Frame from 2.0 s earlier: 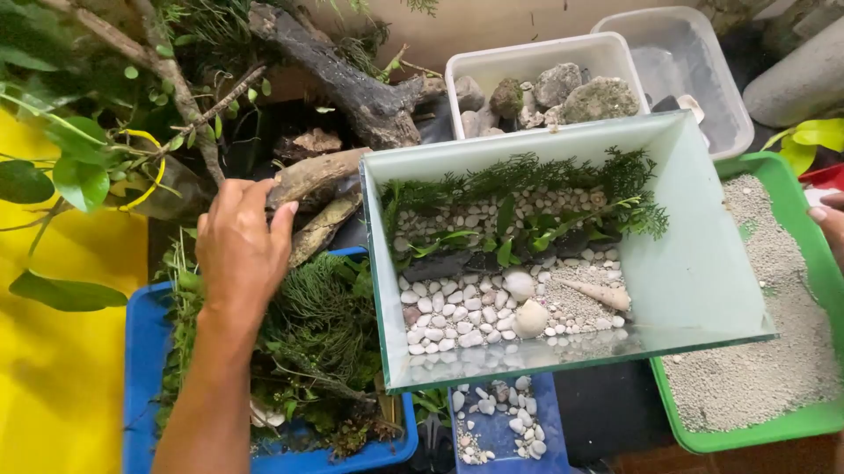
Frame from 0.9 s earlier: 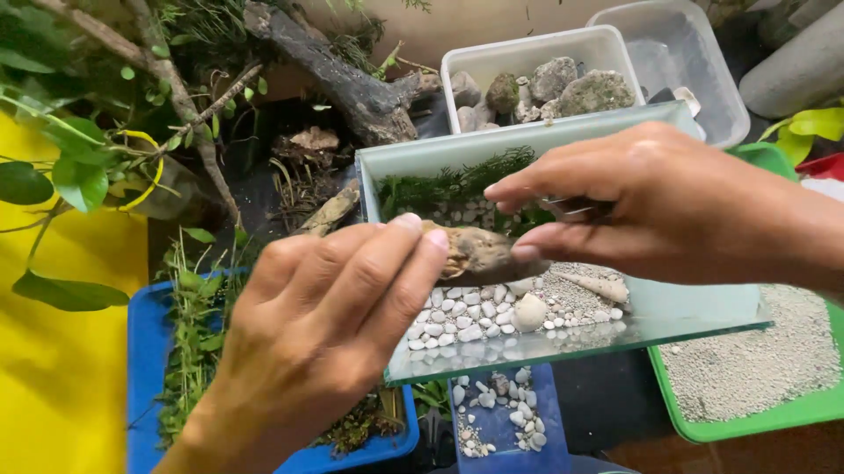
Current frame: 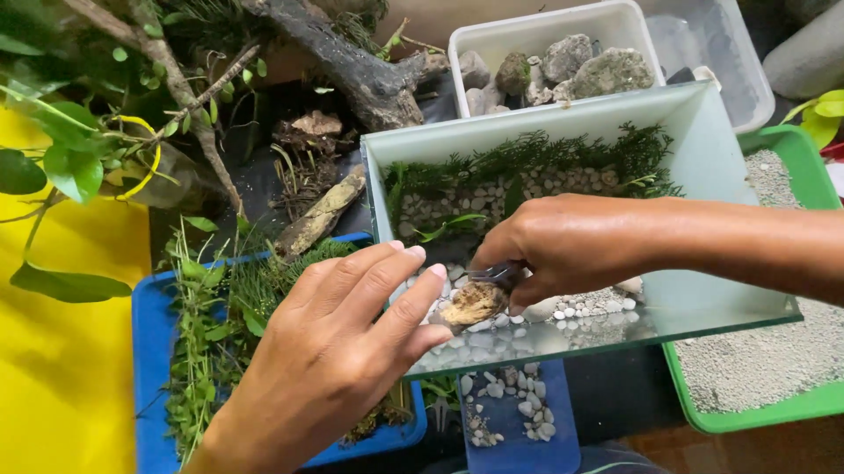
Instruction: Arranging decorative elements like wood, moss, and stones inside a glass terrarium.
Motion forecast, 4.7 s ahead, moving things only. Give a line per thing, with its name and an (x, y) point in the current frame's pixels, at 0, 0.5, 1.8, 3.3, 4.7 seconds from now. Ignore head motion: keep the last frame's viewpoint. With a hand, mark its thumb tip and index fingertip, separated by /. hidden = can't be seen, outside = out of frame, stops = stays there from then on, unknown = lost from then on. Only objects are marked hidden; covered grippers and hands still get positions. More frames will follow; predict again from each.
short light-brown driftwood piece: (475, 303) (453, 325) (447, 332) (445, 332) (476, 298)
metal tweezers: (496, 274) (466, 295) (454, 302) (456, 302) (615, 255)
left hand: (453, 333)/(438, 278) (455, 414)/(427, 333) (449, 402)/(413, 364) (441, 402)/(415, 356) (424, 327)/(444, 330)
right hand: (514, 311)/(499, 293) (493, 324)/(465, 313) (489, 341)/(469, 311) (483, 341)/(450, 315) (610, 272)/(577, 236)

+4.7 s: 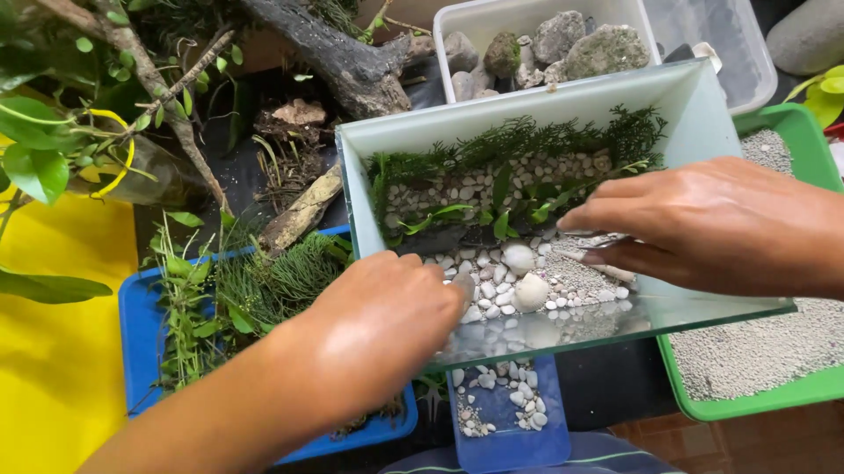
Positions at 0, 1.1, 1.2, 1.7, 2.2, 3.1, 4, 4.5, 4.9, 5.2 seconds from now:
short light-brown driftwood piece: (462, 288) (469, 277) (467, 271) (463, 273) (463, 275) (463, 280) (468, 292) (481, 297) (212, 277) (221, 234)
metal tweezers: (604, 241) (613, 251) (613, 251) (612, 252) (613, 256) (614, 259) (598, 263) (600, 258) (693, 231) (722, 228)
left hand: (408, 319)/(429, 322) (391, 315)/(440, 307) (394, 312)/(444, 298) (398, 321)/(448, 282) (397, 316)/(448, 274) (402, 324)/(411, 345) (399, 322)/(444, 309) (412, 301)/(440, 312) (203, 297)/(213, 243) (203, 252)/(209, 240)
right hand: (599, 259)/(565, 222) (614, 271)/(579, 234) (613, 272)/(580, 235) (610, 276)/(579, 237) (610, 276)/(579, 239) (608, 281)/(578, 244) (599, 279)/(563, 249) (601, 276)/(566, 240) (662, 257)/(625, 211) (684, 251)/(650, 210)

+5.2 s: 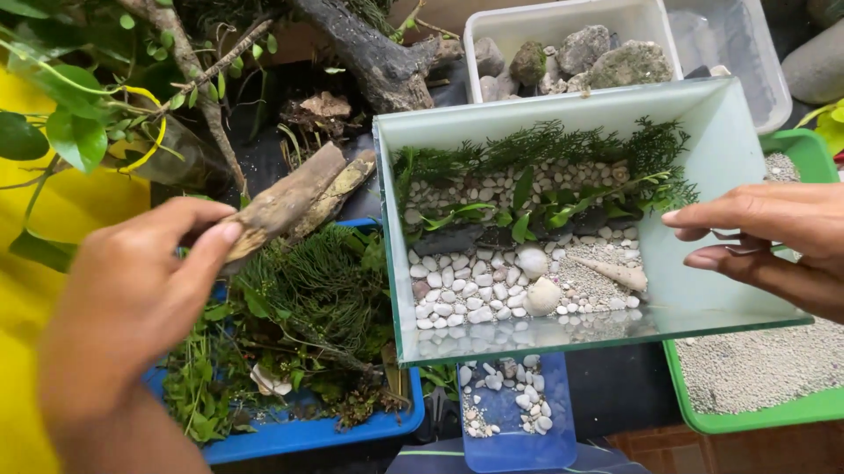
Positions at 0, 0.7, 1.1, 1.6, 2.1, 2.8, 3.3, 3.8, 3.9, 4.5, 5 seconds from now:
short light-brown driftwood piece: (281, 205) (338, 162) (342, 147) (332, 156) stops
dark brown root clump: (320, 112) (320, 112) (320, 112) (320, 112) (320, 112) (324, 119) (318, 119) (335, 114) (336, 114) (293, 104) (349, 118)
metal tweezers: (738, 242) (789, 240) (812, 220) (836, 200) outside (837, 183) (838, 181) (831, 193) (829, 195) (840, 181) (837, 179)
left hand: (231, 233)/(236, 222) (286, 172)/(289, 162) (285, 171)/(289, 157) (286, 147)/(278, 135) (307, 148)/(276, 130) (308, 159)/(292, 142) (283, 150)/(271, 131) (332, 149)/(332, 94) (332, 142)/(334, 99) (267, 73)/(256, 117) (293, 88)/(308, 140)
right hand: (700, 263)/(668, 221) (731, 260)/(696, 211) outside/(824, 161) (838, 200)/(810, 162) (809, 210)/(782, 177) (790, 208)/(770, 178) (790, 207)/(770, 177) (786, 214)/(763, 183) (785, 215)/(762, 184) (793, 205)/(773, 175) (782, 191)/(759, 157)

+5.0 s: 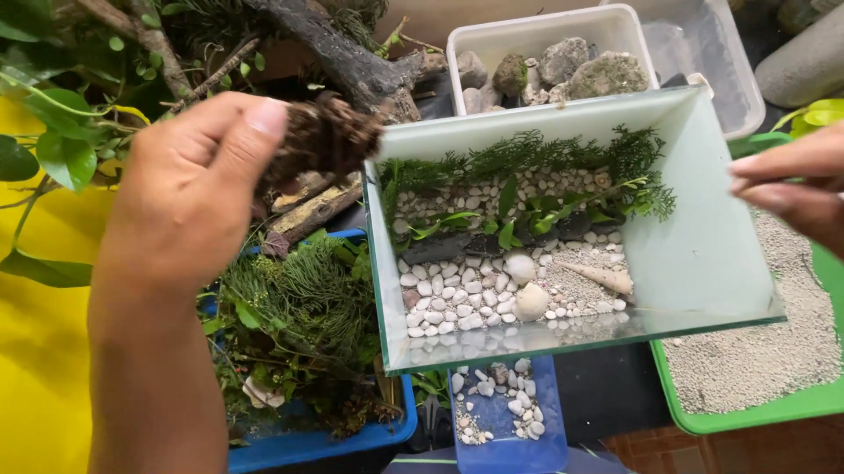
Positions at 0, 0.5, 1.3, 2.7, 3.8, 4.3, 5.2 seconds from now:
dark brown root clump: (323, 138) (487, 223) (500, 232) (590, 258) hidden hidden (415, 320)
metal tweezers: (804, 182) (575, 197) (584, 192) (663, 194) (639, 236) (617, 241) (361, 243)
left hand: (274, 108)/(291, 157) (477, 190)/(446, 232) (498, 215)/(482, 208) (565, 257)/(569, 239) (446, 305)/(450, 314) (433, 293)/(441, 317) (309, 241)/(350, 219)
right hand: (754, 193)/(731, 161) (534, 241)/(521, 169) (544, 230)/(532, 217) (621, 219)/(607, 199) (606, 254)/(593, 225) (590, 262)/(581, 231) (392, 296)/(399, 265)

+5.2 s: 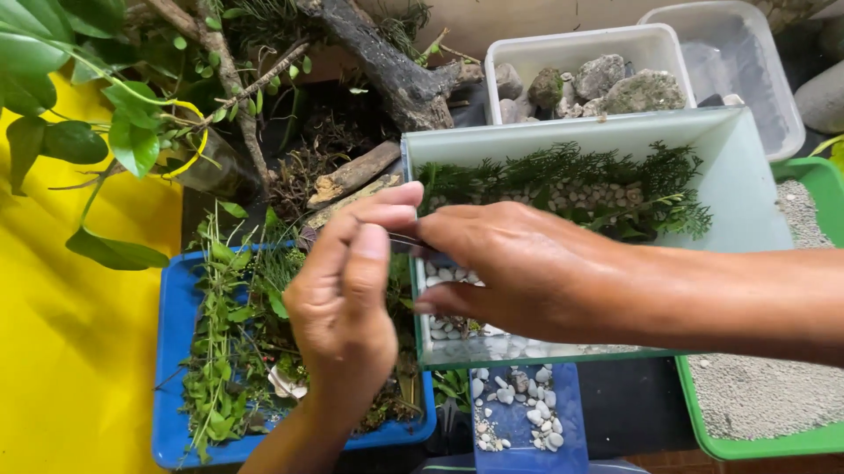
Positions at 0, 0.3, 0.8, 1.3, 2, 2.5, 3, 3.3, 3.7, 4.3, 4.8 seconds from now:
dark brown root clump: (455, 323) (454, 307) (453, 319) (447, 316) (455, 322) (441, 320) (440, 312) (440, 311) (450, 318) stops
metal tweezers: (411, 244) (341, 269) (324, 301) (330, 302) (334, 302) (331, 301) (331, 301) (332, 301) (309, 287) (509, 235) (823, 154)
left hand: (373, 237)/(408, 219) (286, 262)/(325, 239) (273, 292)/(310, 269) (286, 293)/(320, 273) (292, 291)/(323, 271) (290, 288)/(321, 270) (290, 288)/(322, 270) (293, 288)/(324, 270) (263, 284)/(297, 255) (523, 261)/(529, 185) (443, 318)/(442, 337)
right hand: (434, 297)/(441, 268) (483, 292)/(504, 300) (446, 307)/(466, 298) (452, 290)/(472, 305) (466, 302)/(479, 310) (460, 332)/(461, 329) (459, 316)/(468, 319) (461, 321)/(465, 322) (465, 300)/(466, 289) (530, 285)/(541, 274) (775, 218)/(734, 191)

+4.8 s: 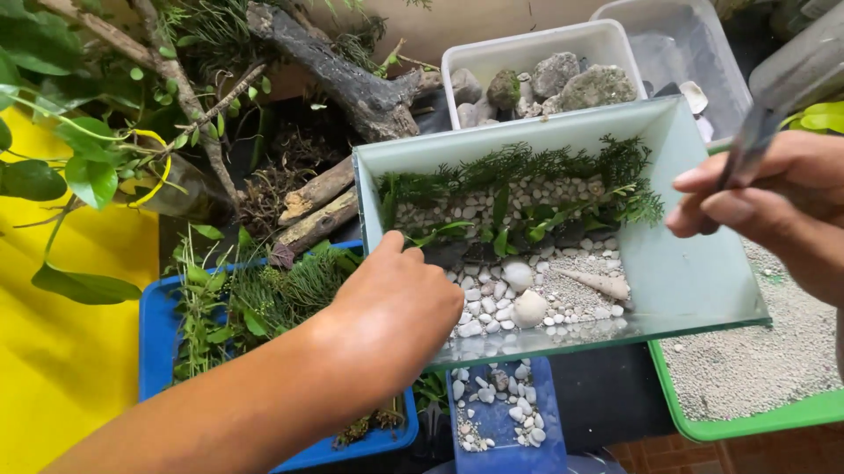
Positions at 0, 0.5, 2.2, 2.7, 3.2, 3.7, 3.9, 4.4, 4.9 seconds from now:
metal tweezers: (754, 138) (784, 140) (660, 183) (482, 235) (234, 311) (229, 347) (242, 350) (254, 349) (274, 349)
left hand: (415, 323)/(415, 342) (421, 340)/(421, 339) (430, 319)/(432, 332) (480, 257)/(500, 234) (207, 314)/(258, 298) (198, 350)/(241, 332) (209, 351)/(251, 332) (225, 347)/(265, 331) (239, 344)/(278, 329)
right hand: (717, 203)/(679, 179) (746, 203)/(707, 180) (648, 229)/(630, 211) (509, 268)/(501, 246) (450, 285)/(431, 289) (447, 293)/(434, 295) (442, 299)/(440, 300) (441, 299)/(447, 293) (446, 300)/(438, 292)

